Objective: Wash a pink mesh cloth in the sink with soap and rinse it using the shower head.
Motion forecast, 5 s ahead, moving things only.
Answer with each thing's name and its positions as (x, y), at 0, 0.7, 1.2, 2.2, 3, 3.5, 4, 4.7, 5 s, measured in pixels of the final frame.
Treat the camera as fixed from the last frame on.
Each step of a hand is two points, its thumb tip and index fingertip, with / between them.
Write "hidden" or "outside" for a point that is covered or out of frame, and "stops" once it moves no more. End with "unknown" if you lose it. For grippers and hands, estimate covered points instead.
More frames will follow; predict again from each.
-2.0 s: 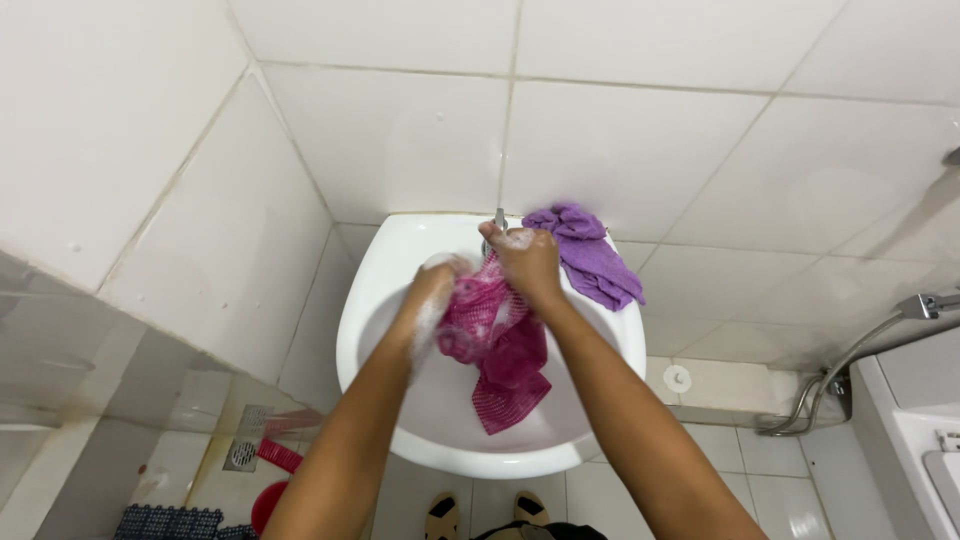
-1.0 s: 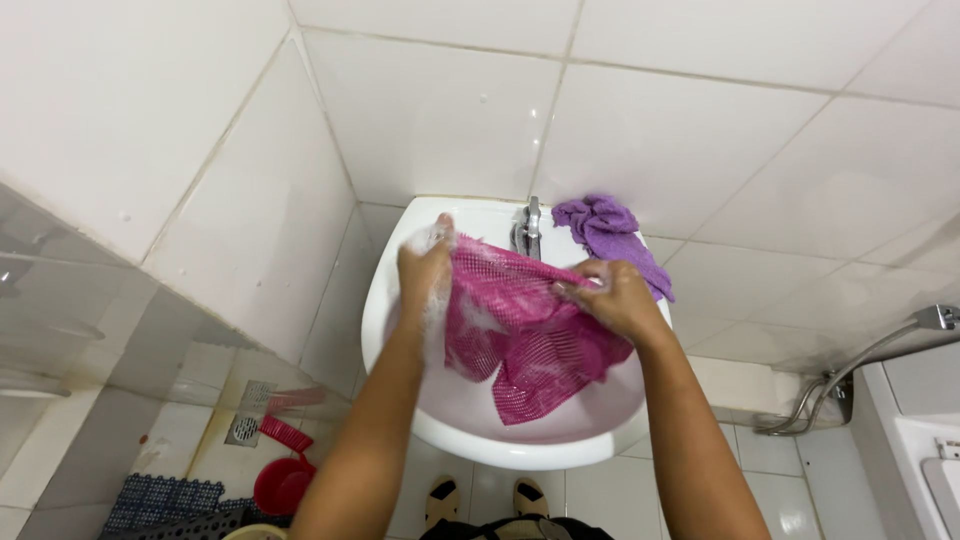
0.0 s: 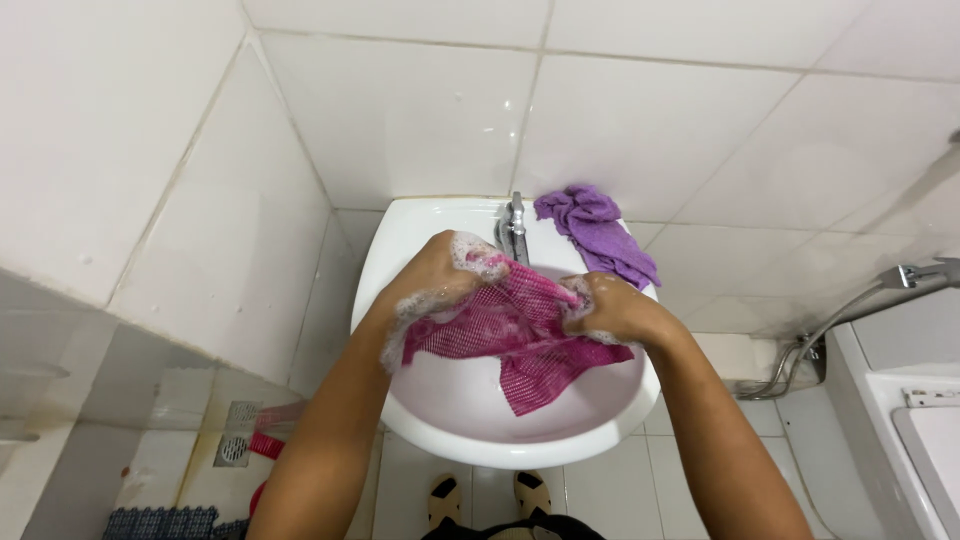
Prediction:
pink mesh cloth: (518, 330) (513, 350) (497, 342) (498, 355) (504, 379) (517, 328) (532, 368) (488, 342) (505, 389)
left hand: (505, 271)/(498, 272) (504, 289)/(503, 277) (445, 255)/(448, 250) (409, 272)/(439, 282) (395, 253)/(407, 271) (472, 284)/(474, 309) (533, 330)/(514, 337) (517, 299)/(509, 283) (527, 322)/(512, 297)
right hand: (562, 328)/(560, 292) (528, 362)/(533, 343) (557, 354)/(568, 354) (509, 286)/(521, 301) (526, 319)/(537, 296) (443, 307)/(449, 308) (523, 282)/(532, 302) (492, 320)/(493, 323) (474, 289)/(486, 290)

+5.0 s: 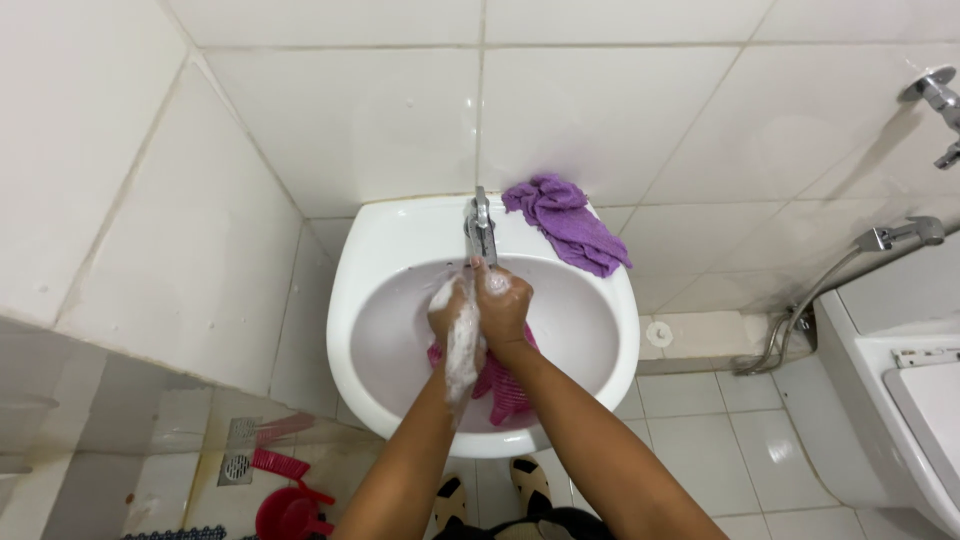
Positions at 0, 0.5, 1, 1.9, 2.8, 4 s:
pink mesh cloth: (495, 380) (493, 357) (444, 320) (459, 384) (452, 380) (434, 385)
left hand: (513, 312)/(498, 288) (502, 327)/(486, 283) (394, 253)/(407, 256) (506, 330)/(497, 326) (409, 297)/(423, 293) (403, 271)/(422, 273)
right hand: (459, 282)/(472, 283) (499, 260)/(515, 286) (528, 310)/(523, 302) (473, 269)/(476, 285) (393, 291)/(399, 294) (401, 273)/(418, 262)

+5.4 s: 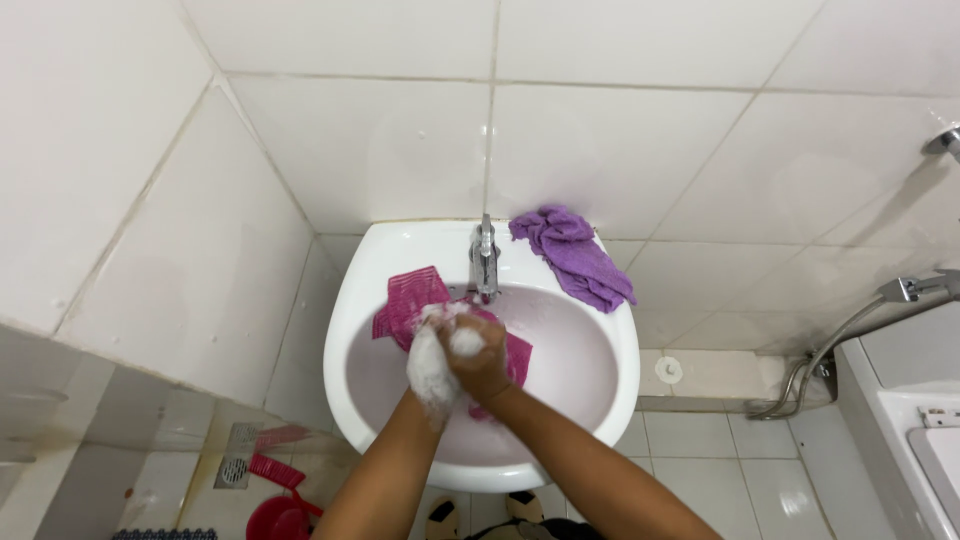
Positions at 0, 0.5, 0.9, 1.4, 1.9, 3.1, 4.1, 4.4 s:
pink mesh cloth: (427, 312) (457, 341) (466, 359) (496, 347) (493, 355) (500, 356) (474, 342) (459, 341)
chrome faucet lever handle: (486, 234) (486, 234) (486, 234) (457, 226) (446, 225) (453, 217) stops
left hand: (475, 333)/(474, 326) (461, 327)/(426, 287) (489, 336)/(460, 307) (431, 377)/(416, 361) (431, 403)/(418, 390) (479, 328)/(468, 327) (451, 330)/(454, 329) (437, 328)/(434, 319)
right hand: (448, 325)/(466, 321) (475, 359)/(481, 339) (466, 345)/(477, 326) (457, 260)/(476, 229) (481, 267)/(468, 244) (445, 361)/(439, 355) (465, 338)/(458, 336) (472, 346)/(474, 320)

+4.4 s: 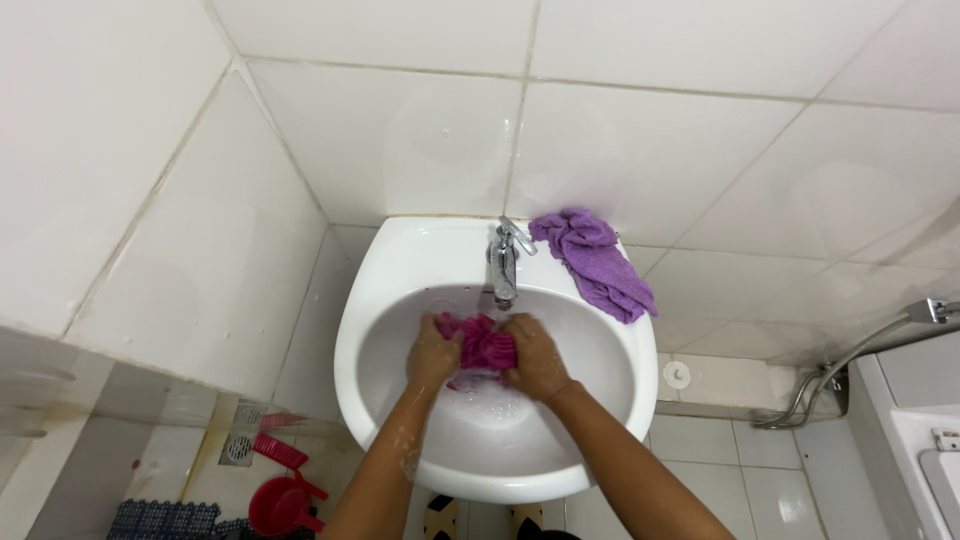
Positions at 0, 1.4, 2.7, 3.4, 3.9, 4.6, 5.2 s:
pink mesh cloth: (483, 345) (492, 347) (492, 385) (494, 418) (489, 405) (501, 367) (488, 385)
left hand: (461, 330)/(458, 318) (472, 320)/(482, 325) (483, 338)/(479, 339) (485, 382)/(488, 380) (493, 374)/(498, 350) (452, 330)/(458, 311) (476, 306)/(480, 311)
right hand: (498, 352)/(502, 325) (493, 364)/(506, 330) (494, 341)/(505, 336) (488, 387)/(491, 385) (495, 349)/(495, 354) (529, 335)/(535, 318) (502, 318)/(496, 310)

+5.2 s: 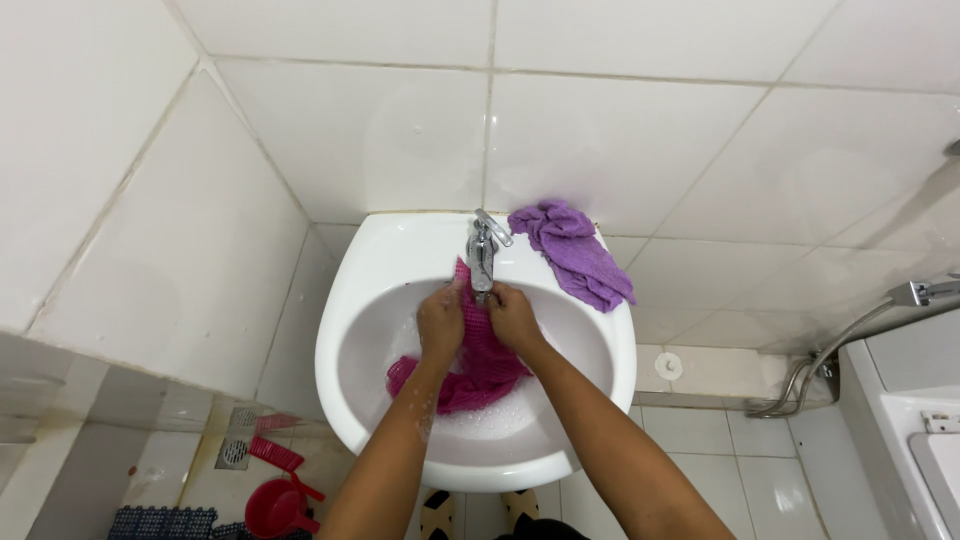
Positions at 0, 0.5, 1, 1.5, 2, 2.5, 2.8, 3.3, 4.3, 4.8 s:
pink mesh cloth: (474, 363) (470, 375) (493, 355) (438, 378) (477, 396) (481, 384) (483, 383) (488, 367) (480, 393) (428, 338)
left hand: (459, 285)/(463, 290) (447, 312)/(468, 320) (465, 315)/(464, 331) (458, 335)/(467, 333) (483, 329)/(478, 336) (464, 328)/(462, 326) (482, 330)/(478, 322) (487, 345)/(483, 338) (499, 312)/(481, 295) (381, 275)/(394, 273)
right hand: (485, 295)/(479, 288) (465, 293)/(462, 310) (451, 329)/(441, 353) (451, 308)/(449, 318) (471, 323)/(471, 323) (476, 330)/(480, 314) (477, 320)/(480, 322) (533, 289)/(526, 290) (496, 324)/(494, 311) (429, 354)/(439, 316)

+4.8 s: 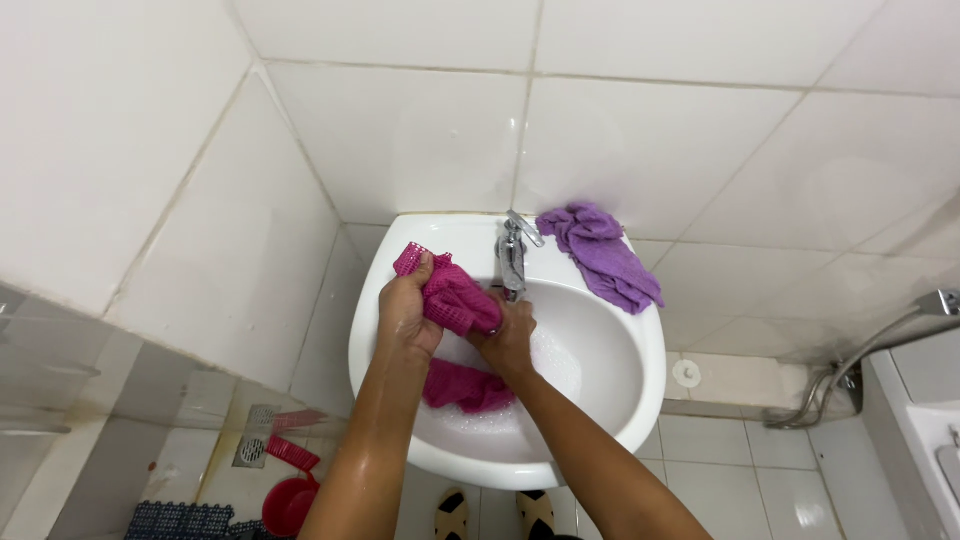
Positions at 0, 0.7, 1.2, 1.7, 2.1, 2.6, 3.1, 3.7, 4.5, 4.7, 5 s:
pink mesh cloth: (458, 318) (500, 332) (553, 322) (533, 322) (489, 320) (515, 327) (502, 379) (514, 352) (507, 337) (502, 324) (509, 330)
left hand: (421, 252)/(432, 252) (536, 370)/(498, 277) (535, 361)/(534, 313) (535, 323)/(530, 290) (470, 299)/(472, 282) (497, 297)/(506, 296) (518, 332)/(530, 342) (513, 321)/(503, 307) (528, 335)/(509, 295) (537, 326)/(502, 297) (501, 304)/(498, 307)
right hand: (457, 336)/(468, 300) (528, 290)/(525, 282) (602, 313)/(595, 300) (566, 290)/(531, 319) (515, 298)/(498, 299) (535, 304)/(543, 301) (494, 363)/(496, 346) (559, 307)/(546, 304) (534, 315)/(501, 329) (535, 300)/(507, 307) (533, 309)/(525, 309)

